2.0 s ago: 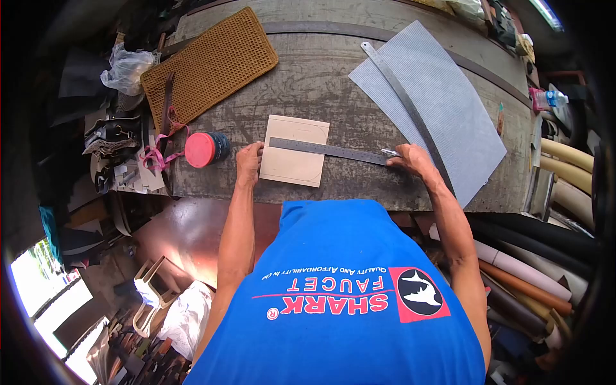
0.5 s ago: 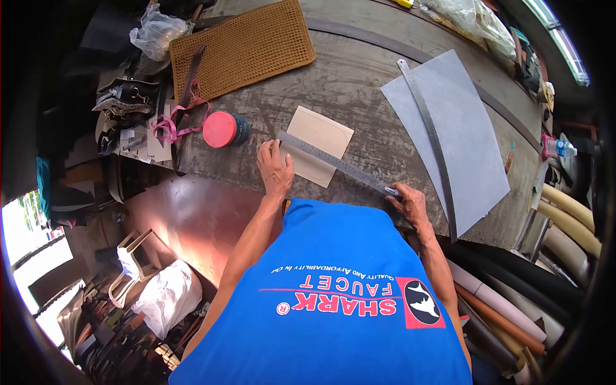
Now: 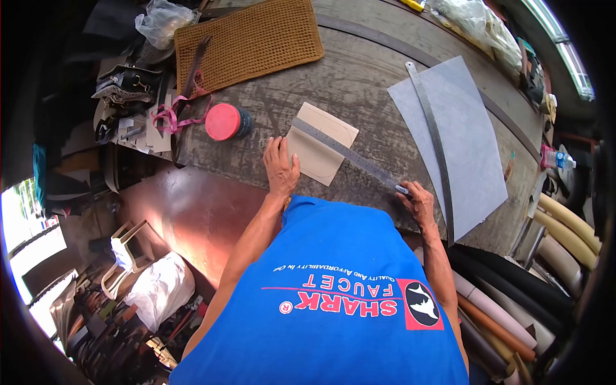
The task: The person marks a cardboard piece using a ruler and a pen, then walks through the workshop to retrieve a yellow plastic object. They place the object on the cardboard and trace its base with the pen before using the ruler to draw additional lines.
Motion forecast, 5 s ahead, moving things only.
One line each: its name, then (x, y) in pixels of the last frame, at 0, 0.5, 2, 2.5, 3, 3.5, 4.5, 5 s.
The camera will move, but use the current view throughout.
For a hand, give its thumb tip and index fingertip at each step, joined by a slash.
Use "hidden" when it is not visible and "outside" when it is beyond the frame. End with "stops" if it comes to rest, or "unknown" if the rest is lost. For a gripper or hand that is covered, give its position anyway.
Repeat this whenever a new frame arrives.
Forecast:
short steel ruler: (352, 156) (347, 170) (347, 168) (346, 168) (344, 168) (347, 169) (356, 173) (354, 172)
silver pen: (402, 190) (394, 197) (393, 200) (389, 199) (391, 195) (391, 193) (345, 136) (310, 133)
left hand: (295, 156)/(285, 138) (307, 155)/(288, 138) (325, 158)/(287, 136) (313, 160)/(289, 135) (304, 175)/(300, 144) (303, 181)/(304, 148) (307, 180)/(312, 150) (306, 180)/(311, 151)
right hand: (398, 195)/(403, 186) (392, 201)/(396, 192) (400, 207)/(400, 193) (397, 206)/(397, 194) (398, 201)/(397, 193) (397, 200)/(397, 193) (341, 132)/(335, 136) (303, 132)/(305, 131)

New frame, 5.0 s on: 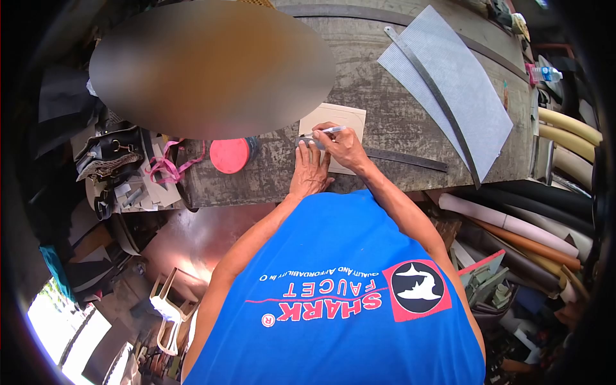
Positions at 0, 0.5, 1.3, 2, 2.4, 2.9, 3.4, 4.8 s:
short steel ruler: (375, 153) (375, 153) (378, 153) (405, 145) (352, 160) (348, 169) (343, 161) (342, 161)
silver pen: (323, 132) (324, 133) (404, 154) (428, 196) (385, 188) (376, 199) stops
left hand: (332, 178)/(327, 148) (332, 178)/(326, 148) (328, 157)/(324, 134) (296, 115)/(287, 115) (305, 163)/(297, 167) (328, 151)/(308, 129) unknown
right hand: (317, 133)/(316, 131) (318, 134)/(315, 131) (407, 162)/(408, 149) (419, 197)/(421, 199) (382, 192)/(382, 187) (377, 211)/(380, 191) (380, 207)/(380, 190) (381, 205)/(380, 192)

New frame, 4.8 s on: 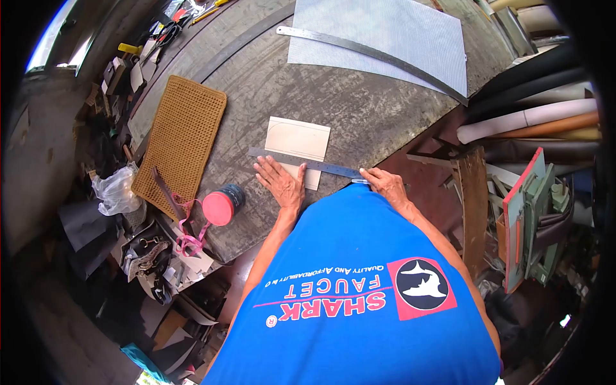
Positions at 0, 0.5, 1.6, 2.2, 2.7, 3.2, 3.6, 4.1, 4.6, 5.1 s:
short steel ruler: (312, 165) (312, 164) (309, 163) (307, 162) (309, 163) (311, 163) (313, 164) (319, 160) (325, 156) (339, 97)
silver pen: (361, 181) (361, 181) (323, 150) (312, 158) (371, 166) (343, 163) (337, 162) (375, 159) (384, 175) (394, 101)
right hand: (373, 182)/(362, 171) (372, 182)/(363, 172) (321, 151)/(319, 148) (310, 161)/(305, 154) (365, 172)/(370, 169) (339, 166)/(336, 158) (332, 166)/(328, 159) (365, 162)/(366, 159) (381, 178)/(384, 170) (392, 109)/(391, 94)

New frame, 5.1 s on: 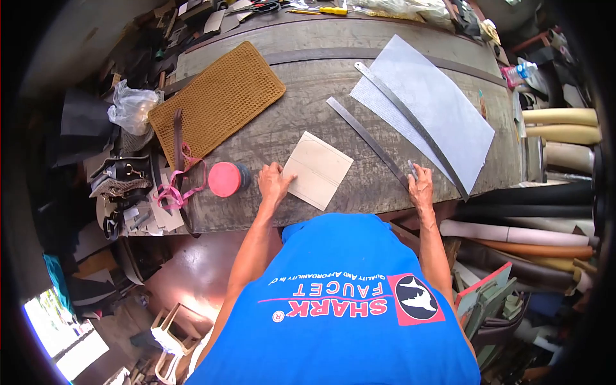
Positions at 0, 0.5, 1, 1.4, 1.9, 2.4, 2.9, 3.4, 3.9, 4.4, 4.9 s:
tan cardboard piece: (316, 170) (309, 182) (309, 182) (309, 182) (309, 182) (309, 182) (309, 182) (309, 182) (309, 182) (299, 177) (307, 179)
short steel ruler: (373, 144) (377, 149) (377, 149) (377, 149) (377, 149) (377, 149) (377, 149) (377, 149) (377, 149) (374, 147) (363, 166)
left hand: (292, 178)/(277, 167) (320, 216)/(320, 221) (389, 327)/(407, 316) outside (301, 200)/(302, 179) (284, 179)/(277, 160) (283, 180)/(274, 160) (282, 180)/(272, 159) (292, 180)/(283, 158) (286, 190)/(264, 177) (293, 193)/(273, 186)
right hand: (410, 175)/(415, 163) (378, 189)/(379, 176) (377, 189)/(379, 176) (377, 189)/(378, 176) (377, 189)/(379, 175) (343, 183)/(342, 165) (342, 179)/(339, 162) (348, 175)/(347, 157) (415, 172)/(420, 161) (400, 178)/(404, 167) (406, 180)/(408, 176)

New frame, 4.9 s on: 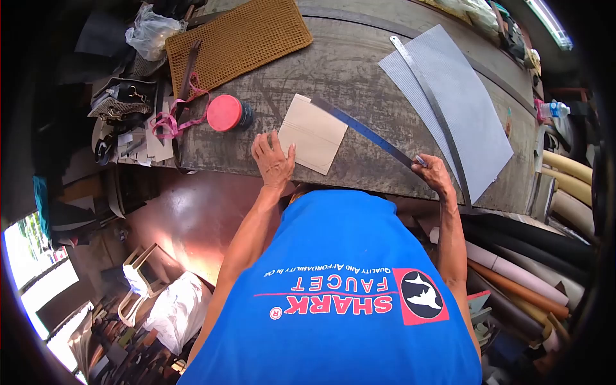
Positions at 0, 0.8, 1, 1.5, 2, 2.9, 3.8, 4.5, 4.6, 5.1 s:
short steel ruler: (373, 137) (355, 149) stops
silver pen: (422, 162) (404, 174) (406, 177) (406, 175) (406, 176) (402, 178) (404, 173) stops
left hand: (293, 146)/(274, 133) (308, 152)/(298, 129) (308, 152)/(299, 129) unknown
right hand: (415, 165)/(418, 162) (400, 179)/(402, 164) (403, 179)/(406, 168) stops

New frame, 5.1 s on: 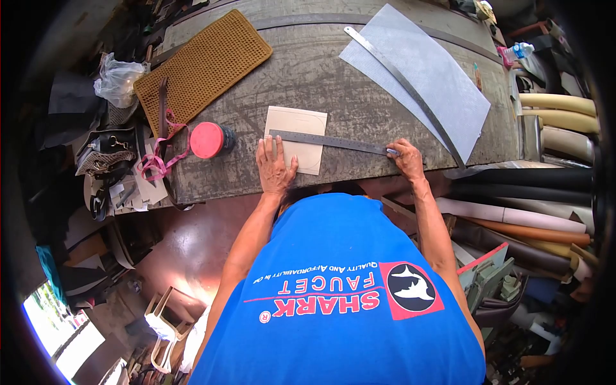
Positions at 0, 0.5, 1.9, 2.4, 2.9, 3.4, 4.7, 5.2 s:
short steel ruler: (337, 142) (336, 143) (337, 143) (312, 142) (331, 142) (344, 144) (341, 146) (313, 144)
silver pen: (393, 151) (394, 152) (374, 114) (269, 118) (390, 140) (390, 142) (387, 142) (279, 117)
right hand: (390, 155)/(390, 147) (391, 154)/(389, 147) (358, 113)/(359, 110) (262, 125)/(266, 122) (382, 156)/(381, 141) (384, 154)/(382, 147) (385, 155)/(380, 148) (273, 123)/(277, 121)

